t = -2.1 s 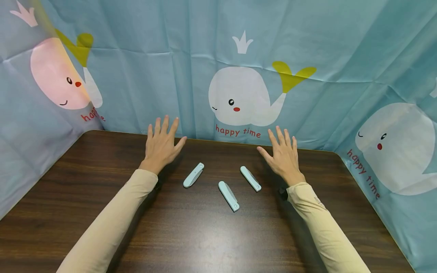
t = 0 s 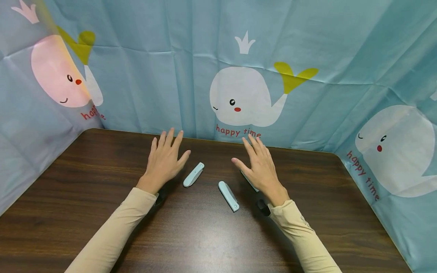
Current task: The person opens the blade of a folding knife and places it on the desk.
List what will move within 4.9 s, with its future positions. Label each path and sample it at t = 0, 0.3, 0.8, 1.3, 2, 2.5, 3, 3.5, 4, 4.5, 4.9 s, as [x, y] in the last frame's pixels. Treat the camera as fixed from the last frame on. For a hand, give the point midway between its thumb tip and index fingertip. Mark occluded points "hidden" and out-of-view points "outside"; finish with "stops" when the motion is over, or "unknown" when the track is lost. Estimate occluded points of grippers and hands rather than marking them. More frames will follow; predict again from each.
light blue folding knife: [194, 174] [194, 174] [194, 174] [194, 174] [194, 174] [194, 174] [196, 173] [197, 174] [199, 168] [203, 164] [206, 162]
left hand: [180, 141] [181, 144] [182, 148] [184, 153] [187, 163] [188, 172] [187, 178] [187, 182] [189, 176] [195, 174] [197, 173]

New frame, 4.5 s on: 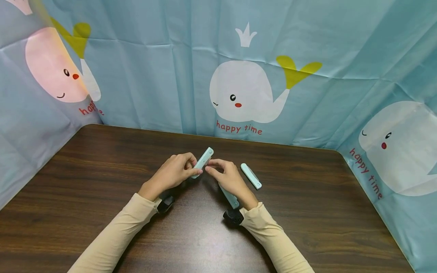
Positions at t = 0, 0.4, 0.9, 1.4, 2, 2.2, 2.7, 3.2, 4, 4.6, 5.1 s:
light blue folding knife: [203, 162] [205, 160] [207, 161] [207, 160] [207, 160] [207, 160] [204, 158] [204, 155] [203, 156] [200, 154] [200, 150]
left hand: [194, 171] [196, 170] [198, 170] [197, 169] [198, 169] [198, 170] [193, 168] [194, 164] [196, 165] [193, 163] [193, 160]
right hand: [201, 166] [203, 166] [205, 168] [205, 168] [201, 170] [202, 171] [205, 171] [204, 169] [205, 171] [214, 164] [213, 163]

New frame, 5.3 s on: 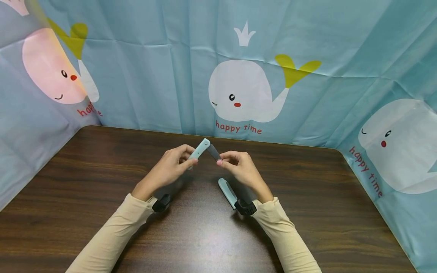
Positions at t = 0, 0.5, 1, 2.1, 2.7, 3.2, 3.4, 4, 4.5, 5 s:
light blue folding knife: [200, 150] [201, 152] [203, 156] [206, 161] [205, 164] [200, 161] [199, 161] [200, 163] [200, 168] [195, 167]
left hand: [193, 160] [193, 161] [194, 164] [195, 167] [194, 169] [186, 166] [184, 165] [184, 166] [183, 171] [179, 170]
right hand: [213, 163] [217, 161] [225, 156] [228, 154] [227, 156] [228, 155] [226, 156] [225, 161] [223, 165] [221, 165]

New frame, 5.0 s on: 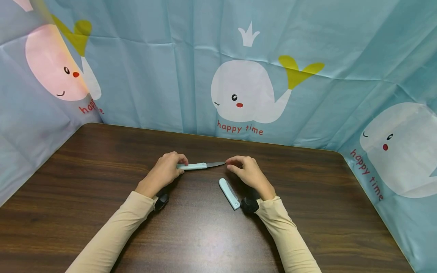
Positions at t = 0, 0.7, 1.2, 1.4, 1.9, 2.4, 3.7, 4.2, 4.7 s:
left hand: [180, 169] [181, 164] [194, 170] [199, 173] [211, 180] [218, 185] [213, 187] stops
right hand: [222, 165] [226, 162] [227, 167] [229, 173] [230, 193] [228, 201] [226, 194] [217, 189] [217, 186]

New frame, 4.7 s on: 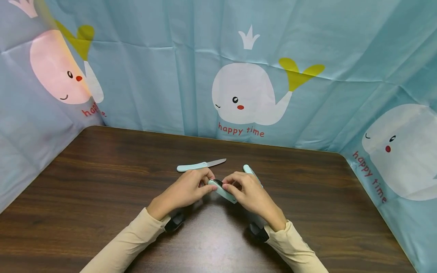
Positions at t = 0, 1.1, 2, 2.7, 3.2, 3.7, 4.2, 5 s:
light blue folding knife: [223, 192] [217, 188] [211, 180] [211, 184] [213, 179] [211, 180] [211, 170] [211, 178]
left hand: [211, 188] [209, 186] [198, 179] [202, 186] [203, 182] [201, 180] [202, 170] [197, 182]
right hand: [218, 188] [226, 179] [234, 175] [231, 181] [239, 173] [236, 178] [239, 177] [238, 175]

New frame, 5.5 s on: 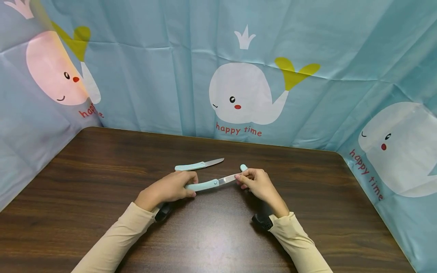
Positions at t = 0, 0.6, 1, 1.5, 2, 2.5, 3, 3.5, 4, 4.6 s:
left hand: [190, 193] [189, 194] [189, 191] [190, 185] [189, 184] [189, 182] [192, 178] [205, 174] [219, 170] [235, 171]
right hand: [232, 180] [231, 178] [228, 179] [228, 175] [229, 174] [228, 173] [239, 163] [248, 164] [258, 167] [256, 178]

